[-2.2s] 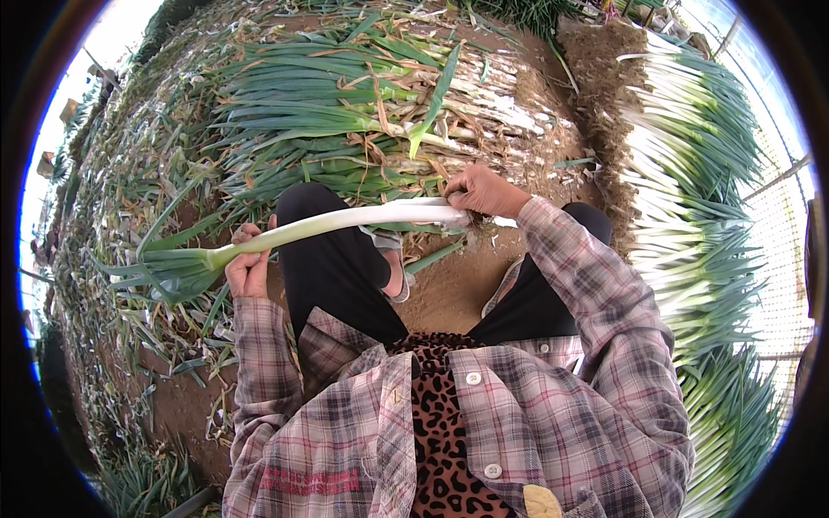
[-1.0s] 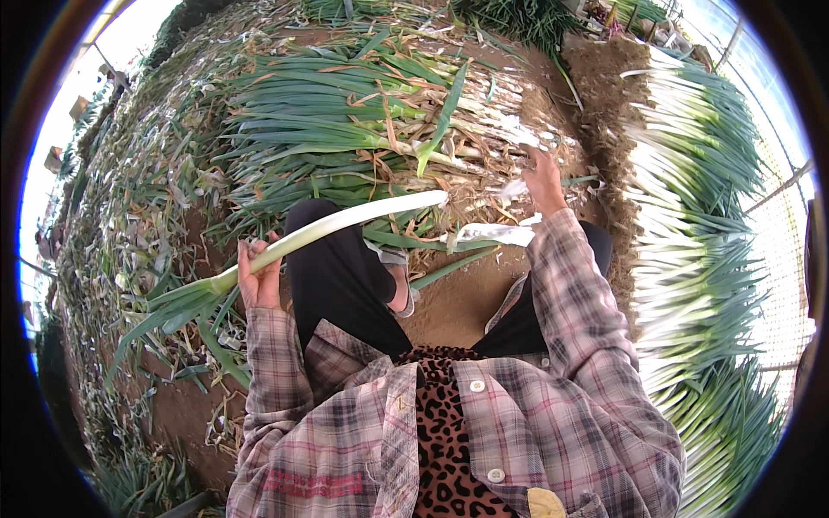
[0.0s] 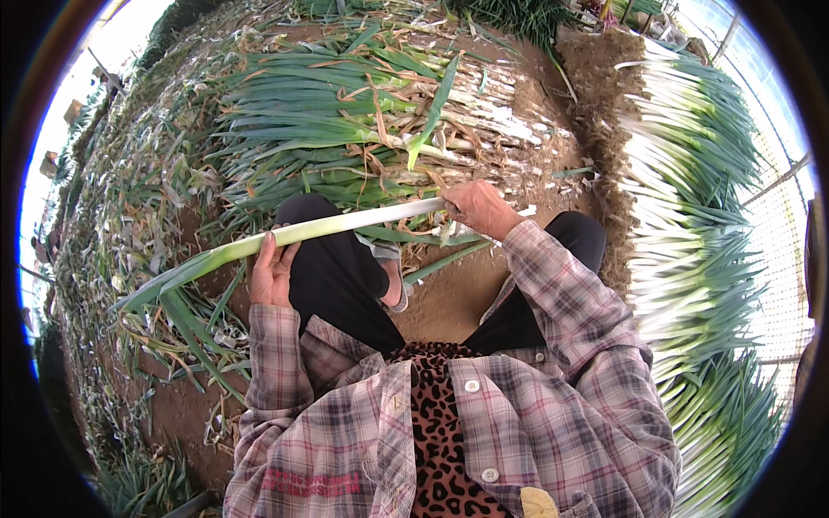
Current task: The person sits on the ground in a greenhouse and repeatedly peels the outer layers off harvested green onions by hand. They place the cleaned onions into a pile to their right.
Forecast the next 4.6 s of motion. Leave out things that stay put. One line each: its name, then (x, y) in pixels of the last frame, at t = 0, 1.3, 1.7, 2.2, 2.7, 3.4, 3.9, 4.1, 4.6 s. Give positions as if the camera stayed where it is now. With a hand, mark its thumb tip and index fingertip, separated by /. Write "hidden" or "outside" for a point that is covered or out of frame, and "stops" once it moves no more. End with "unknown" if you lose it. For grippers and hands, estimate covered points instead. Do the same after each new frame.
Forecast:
green onion with long white stalk: (308, 229) (312, 238) (311, 239) (312, 239) (314, 238) (323, 226) (273, 271) (271, 245) (335, 166)
left hand: (269, 237)/(271, 231) (278, 236)/(270, 231) (281, 238)/(271, 230) (280, 240)/(270, 233) (280, 240)/(275, 233) (290, 260)/(274, 247) (255, 301)/(233, 291) (271, 260)/(264, 233) (298, 193)/(308, 183)
right hand: (453, 208)/(454, 203) (453, 230)/(454, 222) (451, 235)/(456, 231) (454, 230)/(453, 225) (460, 212)/(459, 212) (464, 174)/(459, 170) (581, 158)/(581, 151) (545, 139)/(545, 93) (410, 160)/(409, 138)

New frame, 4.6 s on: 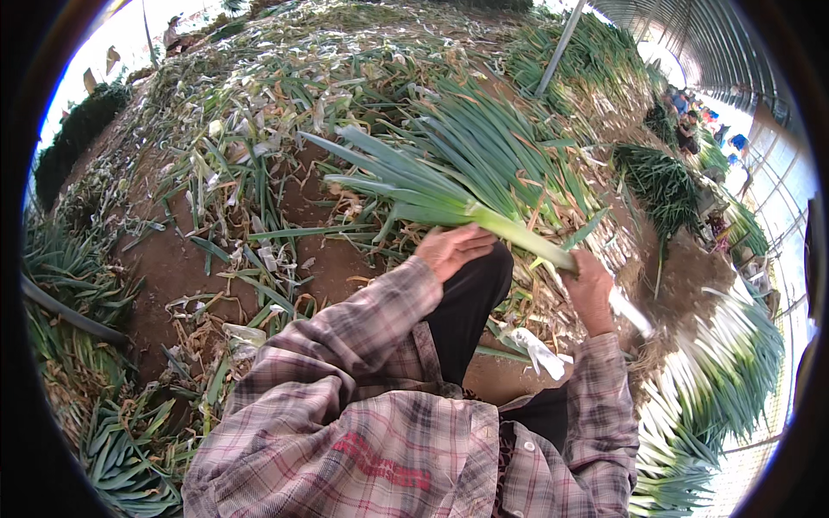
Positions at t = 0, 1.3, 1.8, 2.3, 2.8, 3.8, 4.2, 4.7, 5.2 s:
green onion with long white stalk: (508, 229) (564, 248) (572, 241) (549, 228) (596, 230) (668, 276) (656, 294) (652, 302) (647, 325)
left hand: (475, 225)/(482, 223) (426, 212)/(428, 214) (431, 199)/(434, 199) (424, 175)/(422, 180) (298, 172)/(295, 178) (458, 253)/(460, 248) (356, 190)/(359, 196) (474, 230)/(483, 223) (393, 226)/(394, 229)
right hand: (559, 268)/(569, 253) (628, 282)/(635, 264) (629, 273)/(638, 258) (600, 268)/(609, 261) (640, 282)/(650, 272) (698, 320)/(714, 311) (684, 338)/(696, 327) (686, 333)/(697, 321) (682, 348)/(692, 328)

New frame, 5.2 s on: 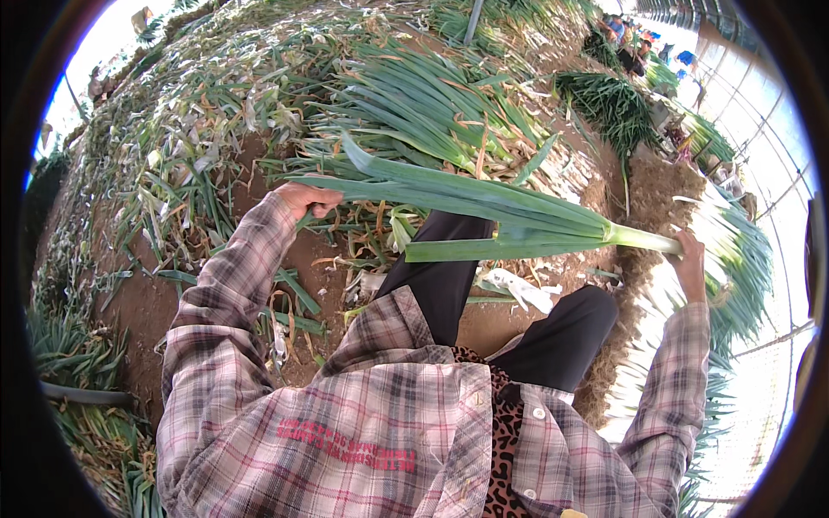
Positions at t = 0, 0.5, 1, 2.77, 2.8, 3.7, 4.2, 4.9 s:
green onion with long white stalk: (622, 236) (585, 248) (596, 195) hidden hidden hidden hidden hidden
left hand: (338, 197)/(340, 200) (295, 171)/(300, 170) (449, 185)/(464, 176) (465, 367)/(465, 367) (462, 368)/(464, 369) (456, 400)/(457, 407) (483, 374)/(487, 370) (533, 181)/(533, 171)
right hand: (666, 255)/(672, 233) (636, 271)/(642, 258) (624, 238)/(631, 236) (434, 405)/(430, 405) (429, 405)/(426, 405) (497, 422)/(491, 426) (502, 419)/(498, 421) (655, 285)/(651, 282)

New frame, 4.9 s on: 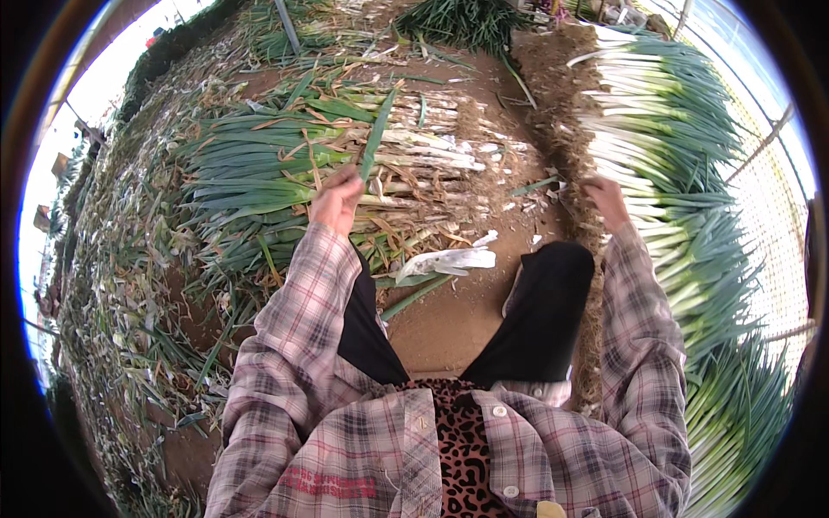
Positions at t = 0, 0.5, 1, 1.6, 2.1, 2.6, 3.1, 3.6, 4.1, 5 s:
green onion with dry outer leaves: (347, 198) (347, 198) (320, 183) (321, 201) (374, 206) (349, 237) (285, 235) (292, 228) (286, 215) (285, 206)
left hand: (356, 182)/(354, 170) (289, 212)/(287, 214) (287, 203)/(292, 204) (304, 200)/(312, 204) (351, 198)/(359, 197) (322, 239)/(321, 227) (270, 241)/(267, 222) (270, 225)/(274, 214) (256, 215)/(255, 205) (250, 201)/(248, 191)
right hand: (585, 186)/(578, 184) (402, 211)/(402, 205) (387, 197)/(395, 186) (433, 221)/(432, 197) (520, 216)/(519, 194) (414, 190)/(416, 193) (227, 189)/(220, 185) (284, 233)/(284, 222) (292, 220)/(295, 212) (382, 249)/(391, 236)

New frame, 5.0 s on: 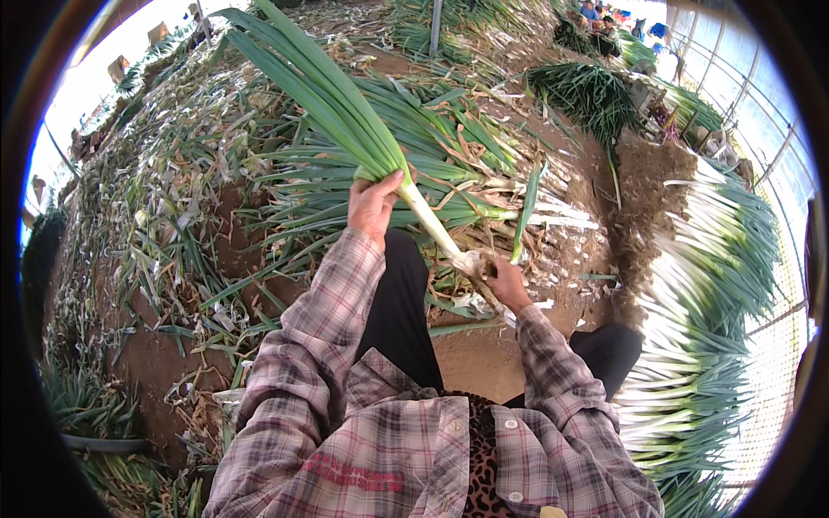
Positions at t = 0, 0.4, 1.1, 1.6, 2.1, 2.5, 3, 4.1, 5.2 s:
green onion with dry outer leaves: (409, 193) (441, 196) (458, 206) (476, 206) (444, 231) (450, 248) (451, 247) (447, 259) (445, 267)
left hand: (398, 172)/(396, 161) (429, 185)/(430, 168) (442, 207)/(439, 193) (462, 267)/(454, 275) (428, 223)/(424, 212) (430, 243)/(428, 234) (435, 246)/(427, 233) (429, 252)/(428, 244) (433, 258)/(430, 250)
right hand: (477, 273)/(486, 266) (461, 246)/(461, 246) (479, 262)/(465, 276) (498, 259)/(487, 267) (457, 240)/(472, 221) (473, 242)/(469, 238) (473, 241)/(471, 234) (459, 275)/(453, 248) (462, 276)/(465, 265)

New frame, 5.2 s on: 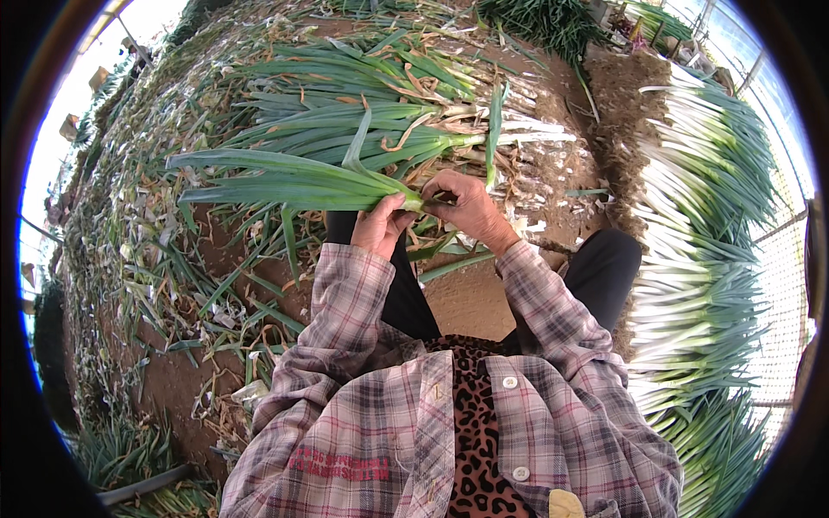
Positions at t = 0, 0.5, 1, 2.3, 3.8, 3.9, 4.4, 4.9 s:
green onion with dry outer leaves: (412, 202) (410, 196) (400, 190) (392, 198) (335, 167) (348, 168) (357, 175) (377, 173)
left hand: (398, 196)/(394, 189) (389, 192)/(389, 183) (389, 194)/(390, 179) (389, 184)/(390, 184) (293, 167)/(304, 173) (312, 169)/(320, 171) (341, 172)/(343, 170) (345, 171)/(355, 172)
right hand: (431, 207)/(431, 195) (450, 180)/(451, 155) (417, 203)/(411, 184) (443, 184)/(448, 181) (433, 143)/(412, 120) (440, 148)/(427, 132) (431, 171)/(424, 157) (443, 156)/(444, 143)

